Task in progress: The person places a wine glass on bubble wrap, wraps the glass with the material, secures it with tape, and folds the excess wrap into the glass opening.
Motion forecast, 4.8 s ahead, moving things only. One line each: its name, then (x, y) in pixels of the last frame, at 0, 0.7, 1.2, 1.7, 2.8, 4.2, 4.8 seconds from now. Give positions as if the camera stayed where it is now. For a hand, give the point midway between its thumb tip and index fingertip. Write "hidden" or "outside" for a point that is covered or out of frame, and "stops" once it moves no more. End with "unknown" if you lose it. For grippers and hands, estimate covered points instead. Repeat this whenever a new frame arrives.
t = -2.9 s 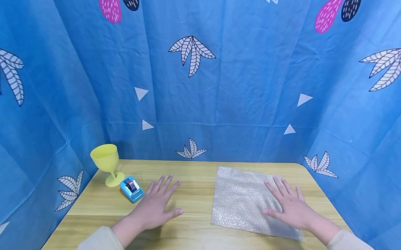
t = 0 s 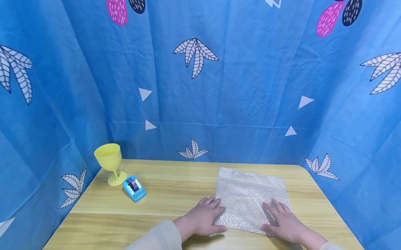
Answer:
clear bubble wrap sheet: (253, 199) (250, 200) (247, 201) (241, 201) (228, 199) (216, 199) (213, 199)
left hand: (224, 219) (218, 219) (218, 221) (216, 218) (202, 218) (191, 216) (189, 218)
right hand: (261, 216) (260, 217) (258, 217) (253, 216) (239, 212) (230, 210) (231, 212)

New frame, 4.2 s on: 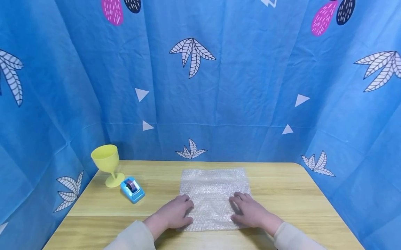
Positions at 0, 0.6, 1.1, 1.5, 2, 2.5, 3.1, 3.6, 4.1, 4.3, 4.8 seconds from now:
left hand: (190, 216) (188, 217) (187, 217) (187, 216) (186, 216) (186, 216) (175, 183) (145, 157) (125, 154) (119, 155) (108, 158)

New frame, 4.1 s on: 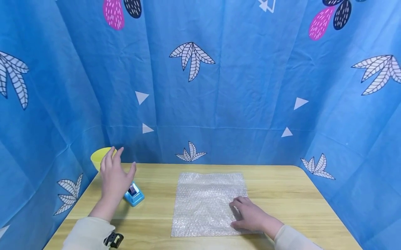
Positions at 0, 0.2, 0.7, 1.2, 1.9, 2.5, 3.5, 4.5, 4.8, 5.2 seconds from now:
yellow plastic wine glass: (103, 161) (103, 161) (103, 161) (103, 161) (109, 165) (108, 166) (109, 166) (108, 163) (109, 162) (115, 160)
left hand: (125, 156) (119, 158) (108, 160) (103, 163) (97, 163) (99, 164) (103, 164) (107, 160) (108, 158) (117, 155)

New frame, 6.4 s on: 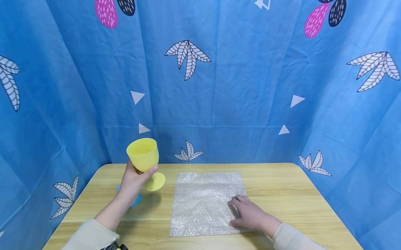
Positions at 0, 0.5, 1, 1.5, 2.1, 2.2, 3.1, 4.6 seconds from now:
yellow plastic wine glass: (146, 163) (163, 174) (175, 183) (179, 186) (181, 189) (182, 190) (186, 192) (187, 192)
left hand: (147, 159) (163, 170) (175, 179) (179, 181) (182, 184) (183, 186) (187, 190) (185, 195)

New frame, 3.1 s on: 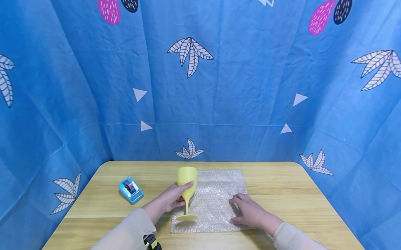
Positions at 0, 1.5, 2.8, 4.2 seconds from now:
left hand: (188, 187) (187, 193) (189, 194) (178, 187)
right hand: (227, 212) (228, 213) (193, 178) (191, 180)

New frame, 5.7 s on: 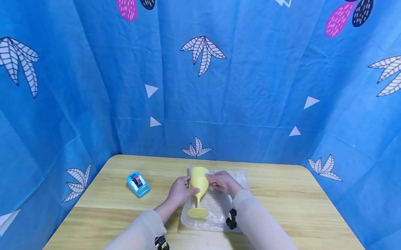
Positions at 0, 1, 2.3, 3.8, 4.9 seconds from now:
yellow plastic wine glass: (199, 189) (203, 190) (209, 190) stops
left hand: (192, 184) (194, 179) (202, 179) (207, 182) (199, 178)

